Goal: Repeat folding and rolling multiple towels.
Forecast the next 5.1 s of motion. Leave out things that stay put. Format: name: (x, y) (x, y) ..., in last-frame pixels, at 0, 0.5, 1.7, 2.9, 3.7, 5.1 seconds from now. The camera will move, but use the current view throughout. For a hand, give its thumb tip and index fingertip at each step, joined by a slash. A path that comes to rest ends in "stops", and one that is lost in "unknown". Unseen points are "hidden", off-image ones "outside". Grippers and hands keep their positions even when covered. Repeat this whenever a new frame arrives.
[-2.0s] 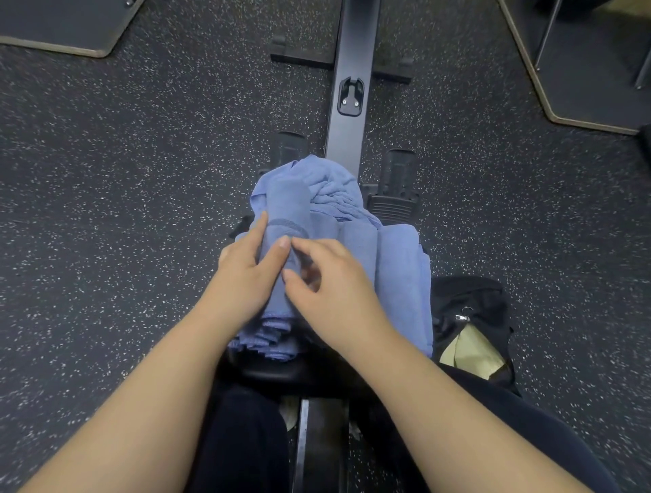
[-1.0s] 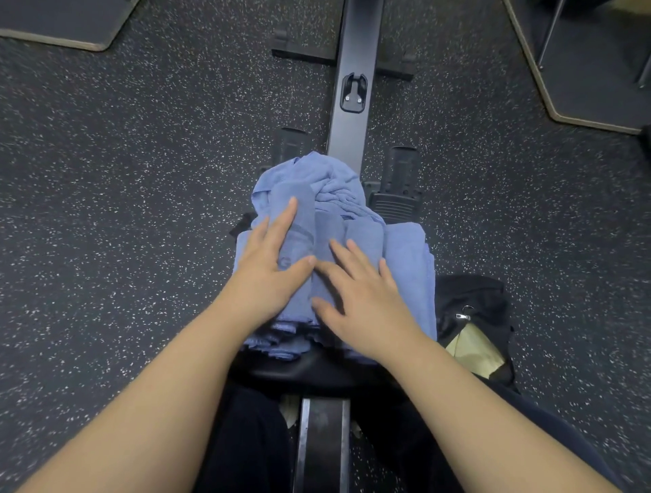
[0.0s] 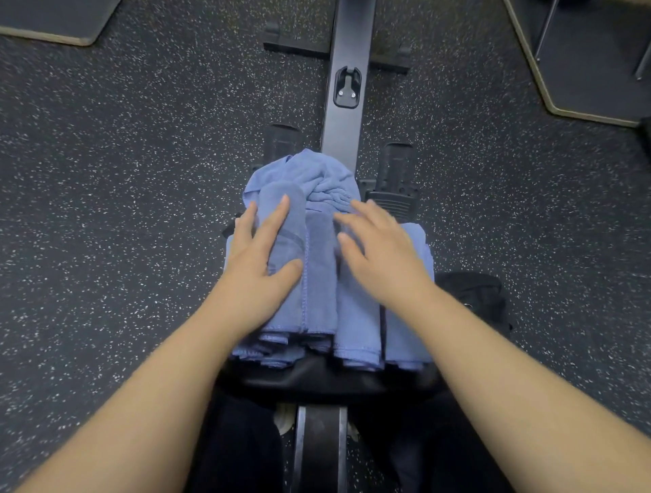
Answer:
blue microfiber towel: (325, 184) (325, 181) (451, 171) hidden hidden hidden
left hand: (303, 261)/(294, 193) (307, 256)/(301, 188) (337, 284)/(319, 217) unknown
right hand: (340, 232)/(334, 215) (328, 208)/(336, 195) (508, 146)/(534, 40) unknown

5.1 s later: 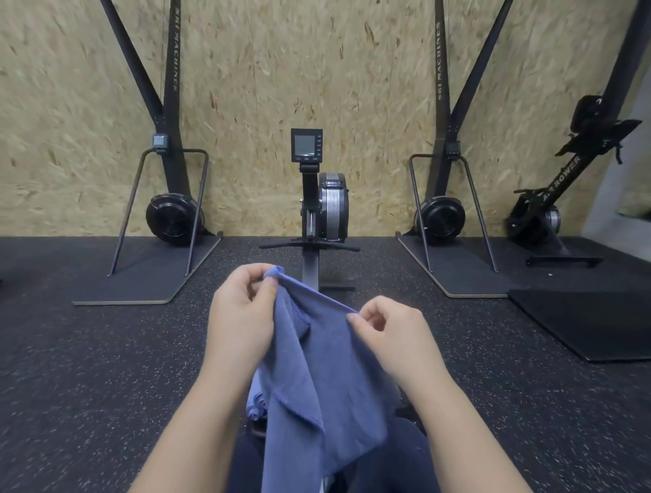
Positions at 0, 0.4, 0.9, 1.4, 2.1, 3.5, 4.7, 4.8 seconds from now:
blue microfiber towel: (320, 376) (303, 380) (309, 394) (298, 418) (320, 397) (323, 423) (340, 351) (339, 346)
left hand: (269, 274)/(281, 270) (265, 286)/(273, 271) (295, 333)/(322, 307) (301, 317)/(305, 313) (295, 317)/(320, 314) (326, 322)/(324, 326) (253, 287)/(239, 287) (246, 281)/(237, 280)
right hand: (350, 315)/(361, 327) (327, 304)/(340, 329) (315, 323)/(302, 303) (301, 323)/(312, 311) (331, 314)/(338, 319) (326, 318)/(304, 312) (437, 272)/(431, 276) (437, 275)/(432, 279)

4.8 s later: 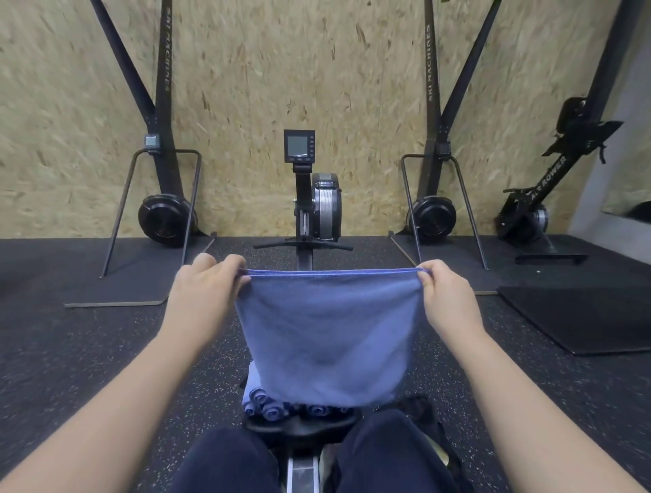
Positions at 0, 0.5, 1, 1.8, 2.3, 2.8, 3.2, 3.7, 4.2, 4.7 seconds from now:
blue microfiber towel: (331, 337) (332, 346) (336, 342) (318, 364) (332, 381) (316, 382) (311, 381) (325, 374) (320, 362) (322, 360)
left hand: (241, 277)/(233, 276) (228, 278)/(239, 271) (230, 287)/(241, 286) (241, 269)/(252, 254) (308, 288)/(325, 280) (323, 284)/(315, 282) (325, 281)/(301, 284) (309, 301)/(307, 284) (297, 296)/(298, 295) (296, 301)/(298, 273)
right hand: (423, 269)/(418, 273) (422, 256)/(416, 261) (406, 258)/(410, 262) (401, 260)/(409, 280) (326, 267)/(324, 275) (320, 272)/(312, 277) (326, 271)/(300, 277) (334, 273)/(325, 265) (368, 267)/(363, 270) (368, 275)/(361, 275)

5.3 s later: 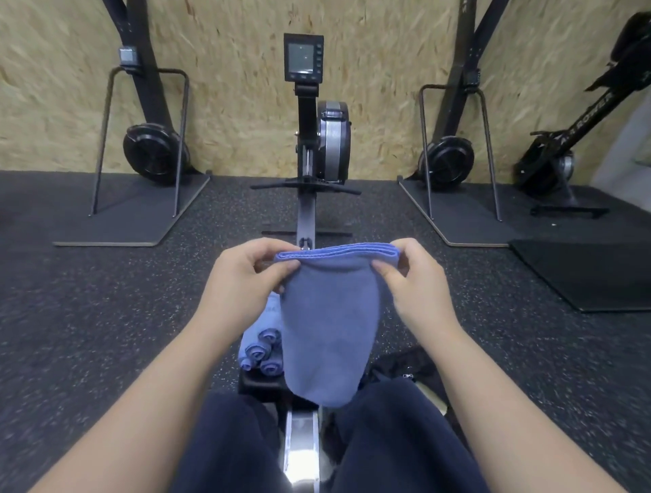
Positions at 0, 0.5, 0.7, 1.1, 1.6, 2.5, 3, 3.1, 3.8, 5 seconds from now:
blue microfiber towel: (330, 323) (319, 302) (317, 298) (312, 288) (314, 294) (315, 312) (313, 311) (314, 312) (314, 314) (313, 306)
left hand: (292, 263)/(303, 255) (292, 265)/(298, 256) (291, 263)/(295, 253) (295, 247)/(298, 241) (296, 251)/(298, 248) (302, 304)/(309, 294) (288, 339)/(293, 336) (287, 343)/(294, 336) (288, 344)/(298, 331) (304, 334)/(307, 326)
right hand: (375, 258)/(380, 257) (359, 258)/(365, 261) (353, 257)/(359, 260) (344, 246)/(346, 247) (339, 250)/(340, 252) (325, 295)/(324, 281) (329, 344)/(324, 333) (336, 348)/(328, 340) (334, 346)/(335, 338) (331, 325)/(331, 327)

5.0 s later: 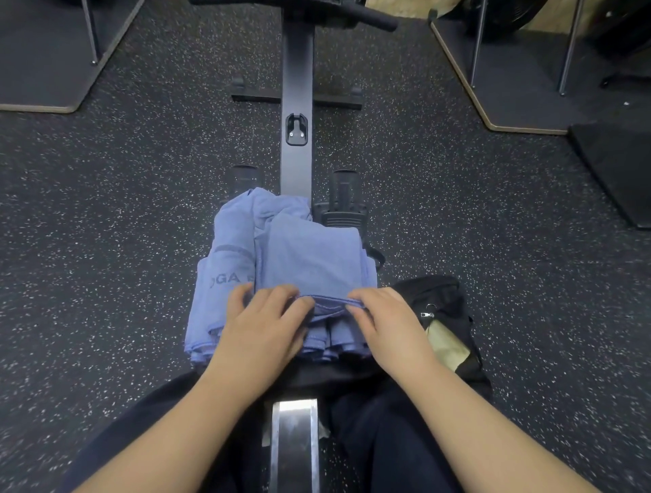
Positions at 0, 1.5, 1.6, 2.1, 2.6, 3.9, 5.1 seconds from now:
left hand: (298, 325)/(302, 303) (333, 321)/(337, 323) (334, 320)/(336, 323) (335, 327)/(339, 326) (314, 328)/(316, 320) (259, 310)/(272, 306) (274, 314)/(284, 312)
right hand: (347, 303)/(345, 303) (347, 276)/(334, 258) (345, 267)/(333, 250) (358, 248)/(342, 229) (336, 322)/(334, 323) (348, 298)/(345, 291) (339, 319)/(343, 305)

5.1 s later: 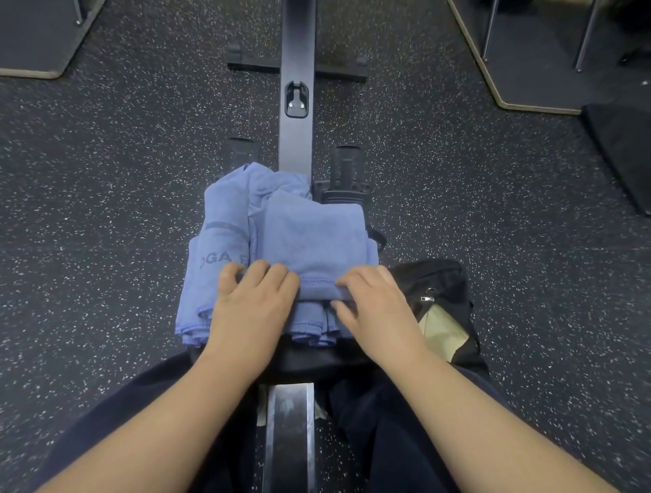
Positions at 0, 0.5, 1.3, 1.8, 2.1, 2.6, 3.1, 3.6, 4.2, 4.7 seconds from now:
blue microfiber towel: (313, 249) (315, 246) (317, 260) (317, 270) (316, 269) (316, 265) (315, 262) (313, 259) (319, 267) (320, 268)
left hand: (270, 297)/(281, 295) (272, 278)/(283, 273) (274, 303)/(283, 305) (260, 336)/(287, 320) (267, 324)/(279, 319) (280, 324)/(290, 323) (285, 321)/(292, 312) (280, 311)/(292, 298) (276, 334)/(298, 305) (282, 326)/(302, 302)
right hand: (338, 304)/(343, 289) (351, 286)/(344, 273) (353, 318)/(350, 307) (350, 318)/(344, 313) (358, 318)/(353, 319) (356, 318)/(346, 313) (351, 327)/(340, 307) (350, 310)/(340, 294) (355, 318)/(344, 307) (369, 315)/(348, 307)

